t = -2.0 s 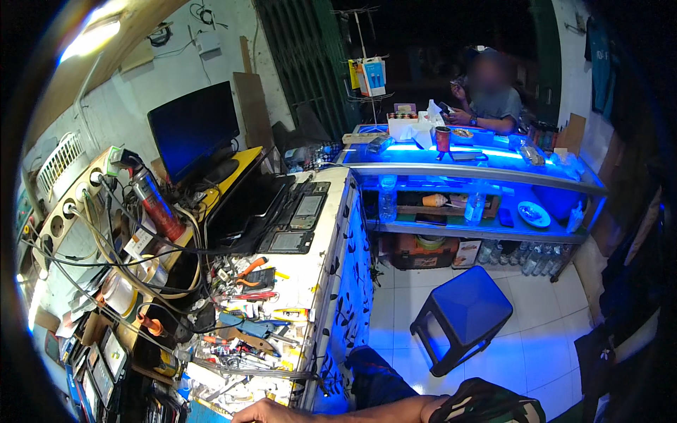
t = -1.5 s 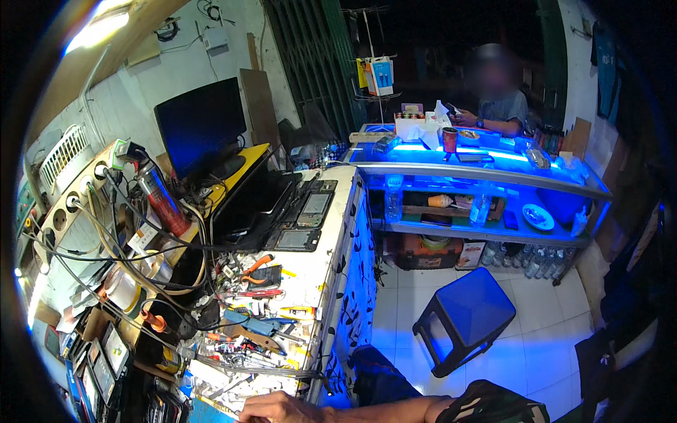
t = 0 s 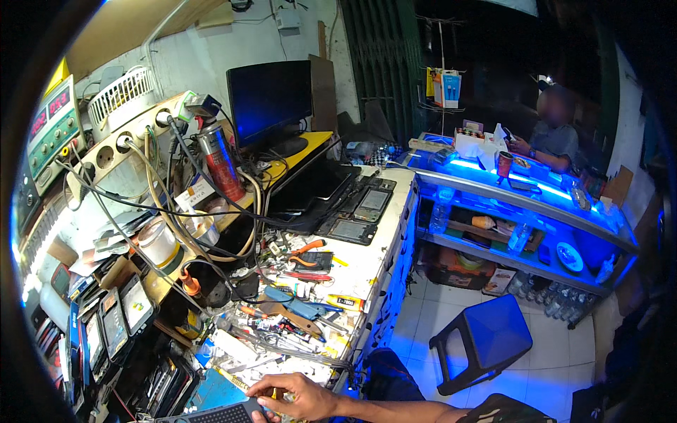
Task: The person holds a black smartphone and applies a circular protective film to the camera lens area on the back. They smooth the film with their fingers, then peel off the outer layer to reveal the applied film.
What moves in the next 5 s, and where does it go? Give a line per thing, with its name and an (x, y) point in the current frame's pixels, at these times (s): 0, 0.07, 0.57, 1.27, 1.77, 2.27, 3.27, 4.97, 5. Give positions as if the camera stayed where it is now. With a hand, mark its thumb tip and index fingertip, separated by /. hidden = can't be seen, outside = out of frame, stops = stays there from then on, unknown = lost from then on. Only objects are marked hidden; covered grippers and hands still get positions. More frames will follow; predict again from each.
left hand: (256, 411)/(248, 405) (256, 411)/(249, 405) (255, 415)/(249, 408) (263, 406)/(261, 402) (256, 413)/(256, 408) (258, 410)/(257, 405) (260, 420)/(248, 408) (246, 420)/(245, 413) (247, 420)/(245, 414)
right hand: (264, 400)/(250, 391) (263, 400)/(249, 390) (262, 402)/(251, 391) (248, 404)/(247, 399) (253, 410)/(253, 403) (255, 409)/(254, 403) (256, 403)/(245, 389) (260, 417)/(257, 406) (260, 417)/(258, 406)

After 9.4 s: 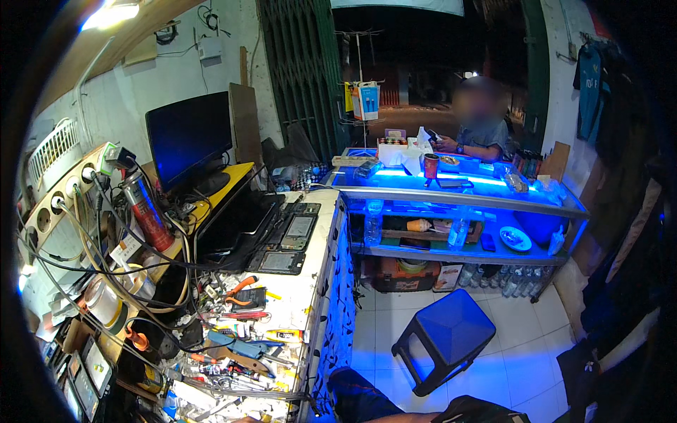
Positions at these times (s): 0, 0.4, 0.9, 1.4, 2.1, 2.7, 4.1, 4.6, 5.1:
right hand: outside outside outside outside outside outside outside outside (305, 408)/(316, 406)

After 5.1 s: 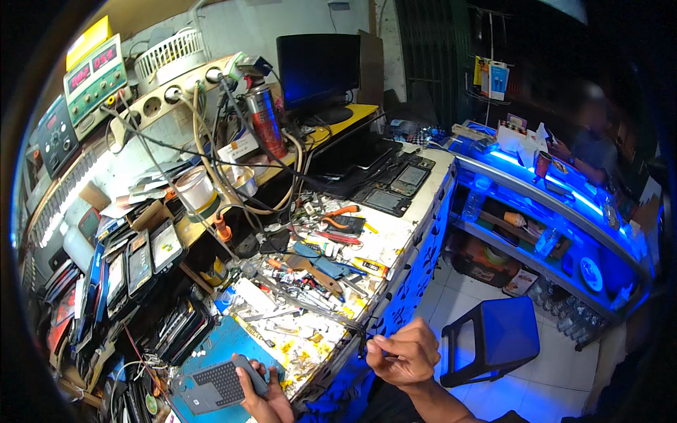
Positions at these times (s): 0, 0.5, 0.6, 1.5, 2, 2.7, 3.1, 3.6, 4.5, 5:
black smartphone back cover: (219, 387) (223, 379) (220, 377) hidden hidden (219, 363) hidden hidden hidden hidden
right hand: (365, 335)/(377, 337) (395, 260)/(405, 274) (394, 255)/(402, 266) (394, 272)/(404, 284) (384, 300)/(394, 311) (422, 300)/(422, 311) (497, 289)/(528, 278) (489, 291)/(528, 277) (363, 255)/(385, 271) (363, 264)/(381, 283)

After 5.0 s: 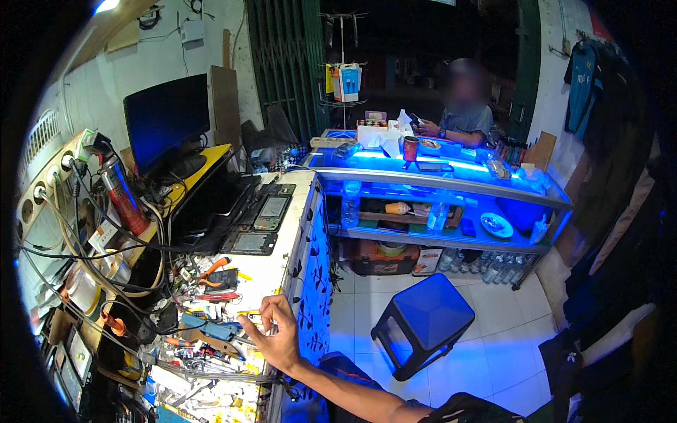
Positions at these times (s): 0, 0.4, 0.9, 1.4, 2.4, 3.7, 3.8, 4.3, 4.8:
left hand: outside outside outside outside outside outside outside outside outside/(187, 401)
right hand: (244, 319)/(269, 331) (240, 286)/(272, 307) (260, 310)/(290, 332) (273, 341)/(301, 353) outside outside outside outside outside/(199, 393)

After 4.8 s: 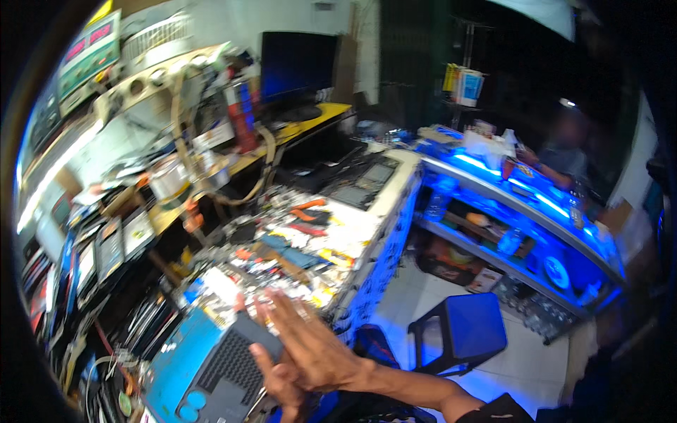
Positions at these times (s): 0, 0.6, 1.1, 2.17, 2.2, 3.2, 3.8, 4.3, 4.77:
black smartphone back cover: (231, 372) (215, 341) (225, 356) (287, 358) (287, 359) hidden hidden (255, 365) (246, 370)
left hand: (247, 345)/(243, 306) (233, 332)/(230, 306) (265, 349)/(264, 331) (304, 354)/(277, 351) (303, 355)/(278, 351) (294, 367)/(289, 366) (292, 360)/(285, 356) (285, 358)/(278, 351) (289, 360)/(277, 354)
right hand: (273, 372)/(270, 297) (322, 384)/(310, 283) (339, 355)/(331, 331) (323, 345)/(316, 339) (320, 346)/(314, 341) (304, 359)/(300, 352) (304, 353)/(301, 348) (307, 351)/(309, 352) (304, 359)/(304, 353)

